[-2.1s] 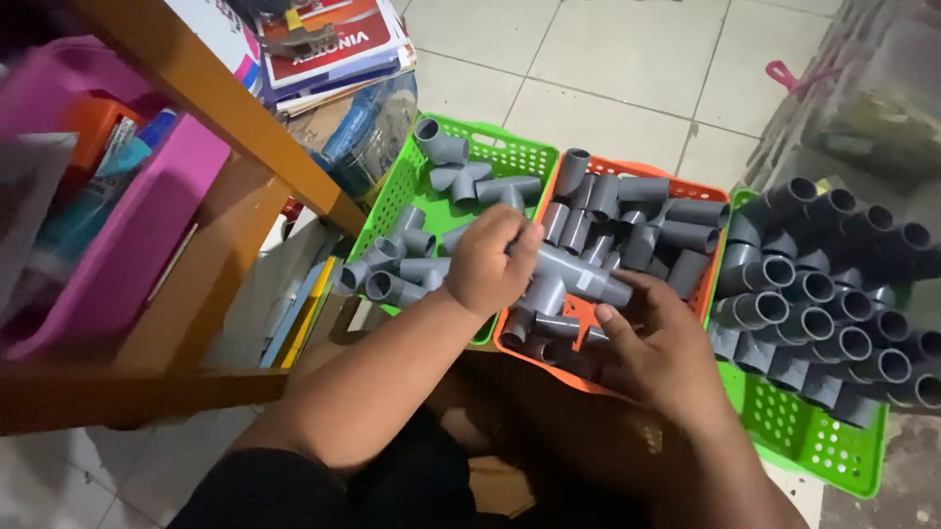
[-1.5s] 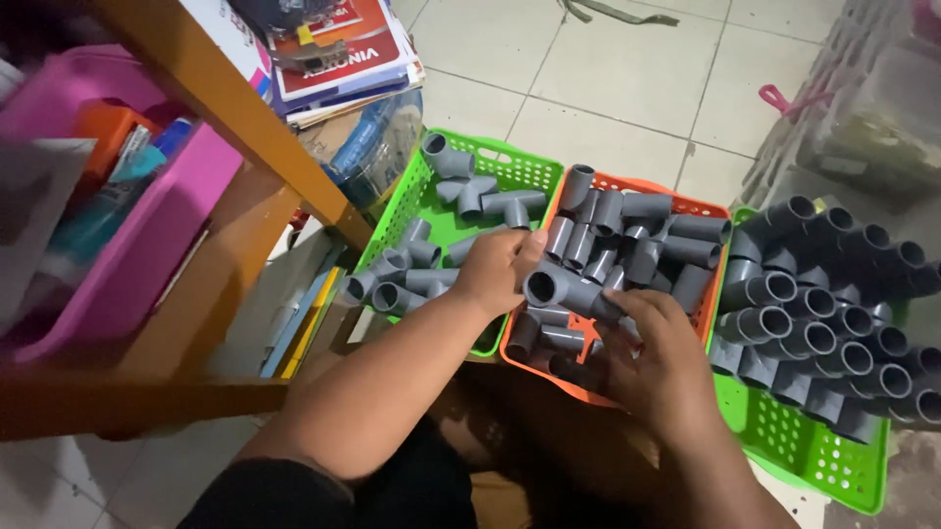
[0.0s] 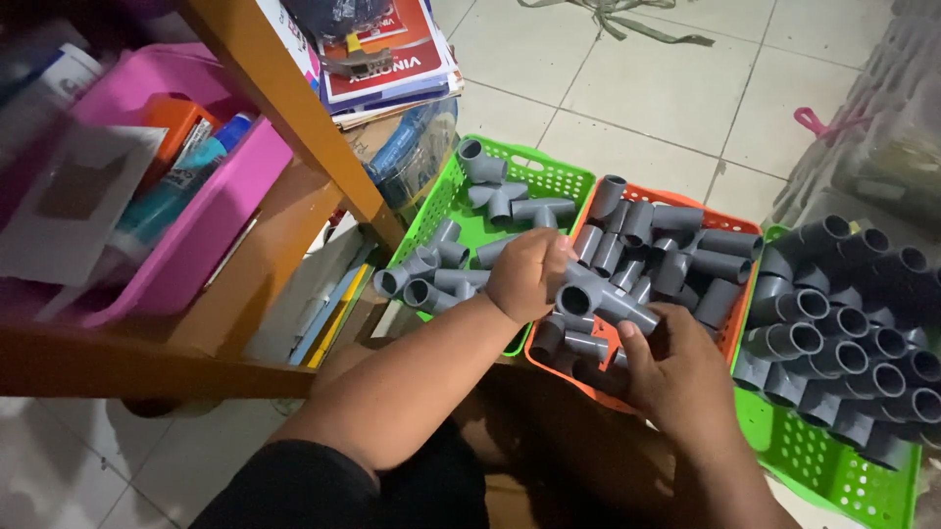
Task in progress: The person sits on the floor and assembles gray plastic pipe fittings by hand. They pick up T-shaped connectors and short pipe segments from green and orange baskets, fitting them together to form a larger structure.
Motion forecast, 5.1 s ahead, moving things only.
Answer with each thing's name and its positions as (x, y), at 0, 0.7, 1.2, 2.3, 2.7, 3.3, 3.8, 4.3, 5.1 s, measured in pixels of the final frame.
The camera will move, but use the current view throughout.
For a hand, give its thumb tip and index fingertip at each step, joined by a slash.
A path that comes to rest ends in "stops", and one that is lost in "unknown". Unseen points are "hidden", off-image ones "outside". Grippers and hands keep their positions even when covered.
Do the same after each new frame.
right hand: (628, 331)/(647, 320) (632, 321)/(641, 348) (623, 324)/(638, 324) (625, 335)/(633, 299) (603, 332)/(628, 320) (625, 325)/(643, 316) (648, 304)/(620, 335) (626, 324)/(641, 331) (638, 314)/(640, 336)

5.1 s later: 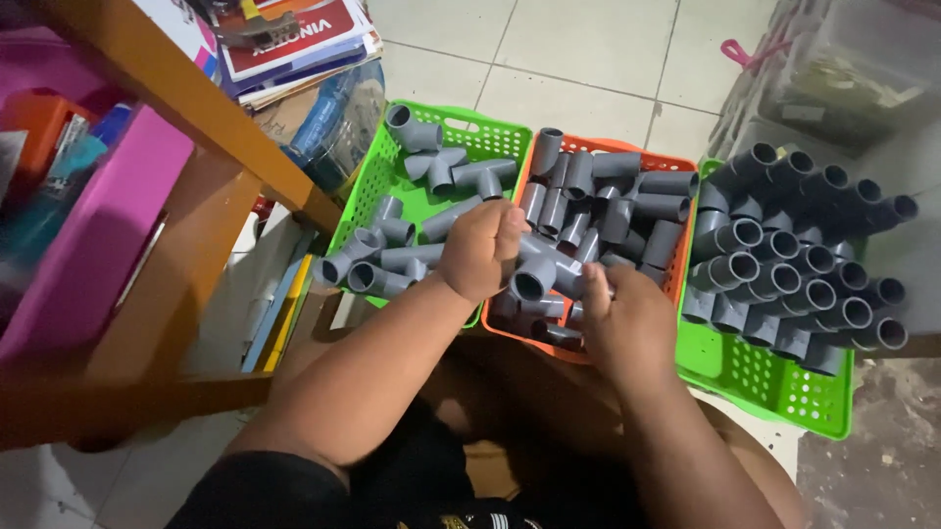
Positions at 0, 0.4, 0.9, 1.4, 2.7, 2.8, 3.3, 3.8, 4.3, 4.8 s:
left hand: (518, 212)/(525, 232) (513, 206)/(520, 238) (501, 205)/(520, 225) (507, 220)/(525, 230) (497, 214)/(519, 226) (502, 211)/(520, 230) (503, 223)/(523, 228) (513, 239)/(527, 234) (517, 249)/(528, 239) (499, 230)/(520, 227)
right hand: (591, 267)/(597, 289) (571, 289)/(598, 296) (578, 287)/(590, 267) (601, 272)/(577, 256) (582, 282)/(604, 272) (583, 283)/(604, 271) (600, 272)/(607, 274) (610, 262)/(597, 299) (613, 254)/(600, 307) (615, 264)/(596, 306)

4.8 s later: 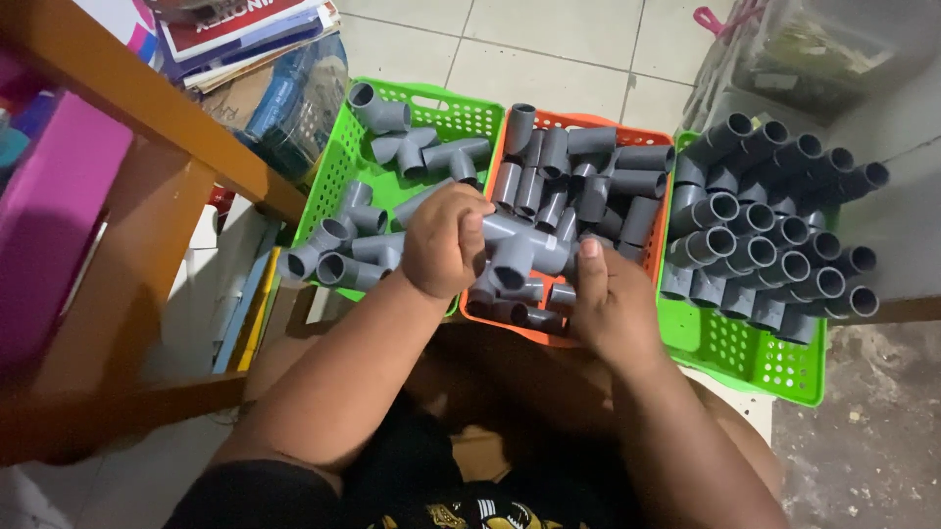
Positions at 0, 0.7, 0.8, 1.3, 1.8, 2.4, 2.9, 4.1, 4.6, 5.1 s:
gray T-shaped pipe connector: (519, 250) (515, 246) (515, 245) (521, 256) (519, 246) (518, 245) (519, 248) (534, 239) (529, 229) (524, 223)
short gray pipe segment: (569, 259) (569, 258) (575, 257) (571, 265) (567, 257) (577, 256) (570, 262) (591, 260) (590, 249) (590, 249)
left hand: (473, 211)/(496, 208) (465, 208)/(490, 208) (465, 208)/(488, 207) (477, 211)/(494, 215) (468, 206)/(490, 209) (464, 209)/(487, 209) (467, 210)/(494, 214) (527, 249)/(512, 232) (519, 234)/(504, 214) (516, 229)/(502, 210)
right hand: (594, 243)/(576, 287) (590, 248)/(569, 275) (570, 259)/(576, 246) (589, 248)/(568, 277) (586, 242)/(569, 276) (562, 273)/(577, 237) (582, 253)/(574, 260) (572, 262)/(597, 242) (594, 266)/(600, 234) (589, 273)/(611, 241)

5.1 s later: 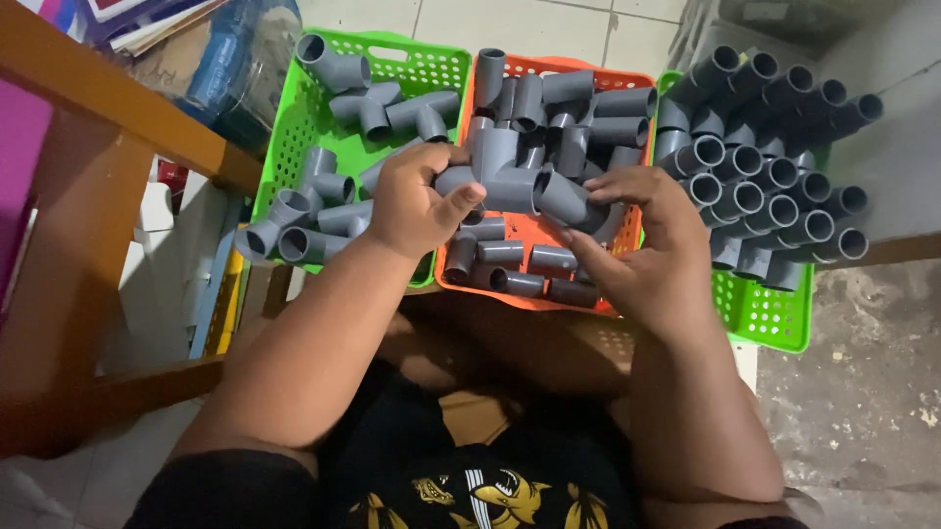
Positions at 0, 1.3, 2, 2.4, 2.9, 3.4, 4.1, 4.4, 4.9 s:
gray T-shaped pipe connector: (496, 178) (499, 182) (514, 164) (525, 201) (512, 191) (509, 197) (508, 196) (508, 196) (509, 187)
short gray pipe segment: (568, 201) (574, 195) (595, 178) (606, 188) (587, 192) (567, 206) (572, 202) (564, 201) (571, 197)
short gray pipe segment: (448, 182) (450, 183) (459, 174) (476, 213) (462, 203) (452, 207) (449, 208) (448, 208) (446, 195)
left hand: (486, 184)/(472, 164) (496, 202)/(469, 166) (510, 196)/(476, 146) (522, 219)/(489, 186) (523, 224)/(472, 178) (506, 234)/(482, 181) (504, 235)/(478, 185) (499, 232)/(479, 184) (494, 222)/(475, 172)
right hand: (568, 228)/(590, 190) (550, 225)/(575, 166) (603, 195)/(616, 146) (615, 199)/(635, 156) (591, 209)/(607, 163) (585, 202)/(573, 223) (576, 226)/(581, 181) (581, 203)/(571, 193) (586, 208)/(582, 173)

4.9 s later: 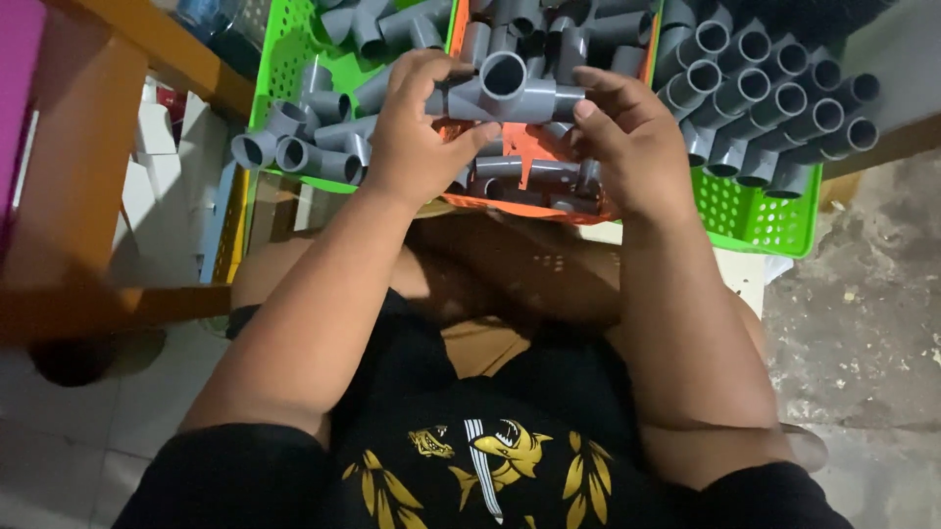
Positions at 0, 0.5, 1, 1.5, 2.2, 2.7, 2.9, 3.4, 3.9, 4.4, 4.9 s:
gray T-shaped pipe connector: (503, 93) (508, 94) (507, 99) (510, 101) (509, 106) (506, 106) (505, 108) (510, 126) (499, 115) (488, 120) (490, 124)
short gray pipe segment: (569, 103) (575, 100) (567, 109) (578, 107) (568, 114) (564, 116) (573, 117) (577, 121) (566, 118) (556, 119) (558, 127)
short gray pipe segment: (437, 101) (445, 106) (444, 109) (447, 115) (443, 115) (437, 115) (439, 116) (446, 120) (446, 115) (434, 116) (434, 115)
left hand: (489, 134)/(466, 72) (492, 134)/(470, 77) (501, 135)/(467, 77) (503, 144)/(475, 87) (504, 141)/(475, 84) (501, 135)/(472, 84) (491, 133)/(469, 93) (481, 152)/(473, 91) (485, 145)/(475, 92) (479, 127)/(465, 88) (475, 135)/(462, 92)
right hand: (585, 114)/(580, 77) (584, 107)/(578, 79) (583, 101)/(578, 82) (568, 125)/(577, 73) (581, 101)/(567, 89) (575, 101)/(563, 126) (574, 110)/(564, 109) (552, 141)/(560, 94) (548, 136)/(557, 87) (576, 106)/(559, 87) (553, 149)/(554, 90)

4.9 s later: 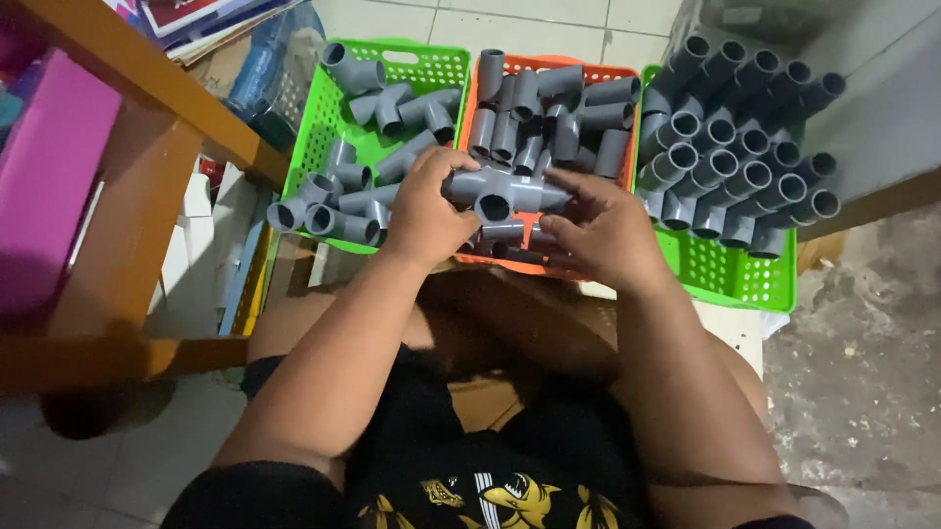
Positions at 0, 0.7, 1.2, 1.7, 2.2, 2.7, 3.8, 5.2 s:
gray T-shaped pipe connector: (497, 194) (495, 193) (498, 193) (506, 192) (526, 194) (551, 183) (583, 166) (679, 229)
short gray pipe segment: (556, 197) (559, 191) (562, 192) (565, 198) (569, 205) (612, 175) (629, 152) (731, 237)
short gray pipe segment: (448, 187) (448, 188) (451, 189) (462, 186) (480, 194) (497, 203) (546, 176) hidden
left hand: (484, 203)/(473, 169) (489, 201)/(466, 169) (485, 203)/(467, 171) (489, 204)/(480, 169) (501, 214)/(497, 161) (513, 219)/(512, 175) (541, 207)/(541, 151) (691, 275)/(675, 202)
right hand: (552, 215)/(552, 167) (556, 205)/(553, 171) (558, 215)/(573, 152) (557, 203)/(562, 166) (527, 228)/(543, 176) (600, 177)/(603, 139) (672, 148)/(600, 118) (772, 233)/(696, 208)

